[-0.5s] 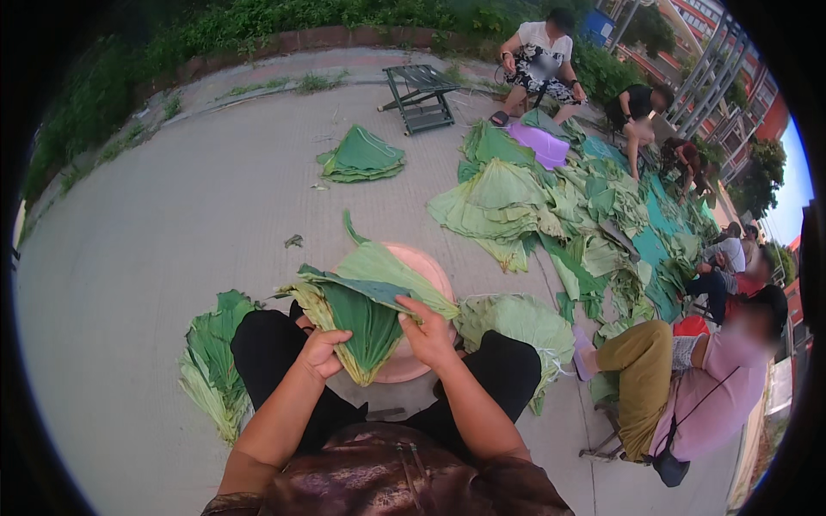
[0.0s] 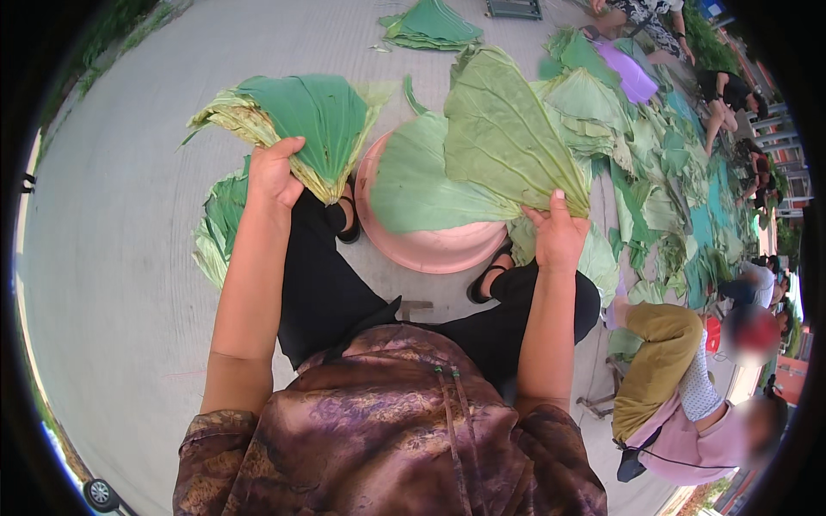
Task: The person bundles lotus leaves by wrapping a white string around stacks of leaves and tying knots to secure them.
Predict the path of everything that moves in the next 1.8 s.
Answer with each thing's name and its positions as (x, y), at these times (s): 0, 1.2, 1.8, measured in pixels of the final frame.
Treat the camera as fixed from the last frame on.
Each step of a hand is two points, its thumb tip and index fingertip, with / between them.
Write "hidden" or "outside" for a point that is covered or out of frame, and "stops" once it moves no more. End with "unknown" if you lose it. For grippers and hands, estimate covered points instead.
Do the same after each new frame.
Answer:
stack of folded green lotus leaves: (303, 126) (313, 108) (322, 108)
single pale green folded lotus leaf: (506, 135) (433, 172) (444, 181)
right hand: (561, 188)/(556, 175) (481, 212)/(499, 196) (426, 253)/(423, 238)

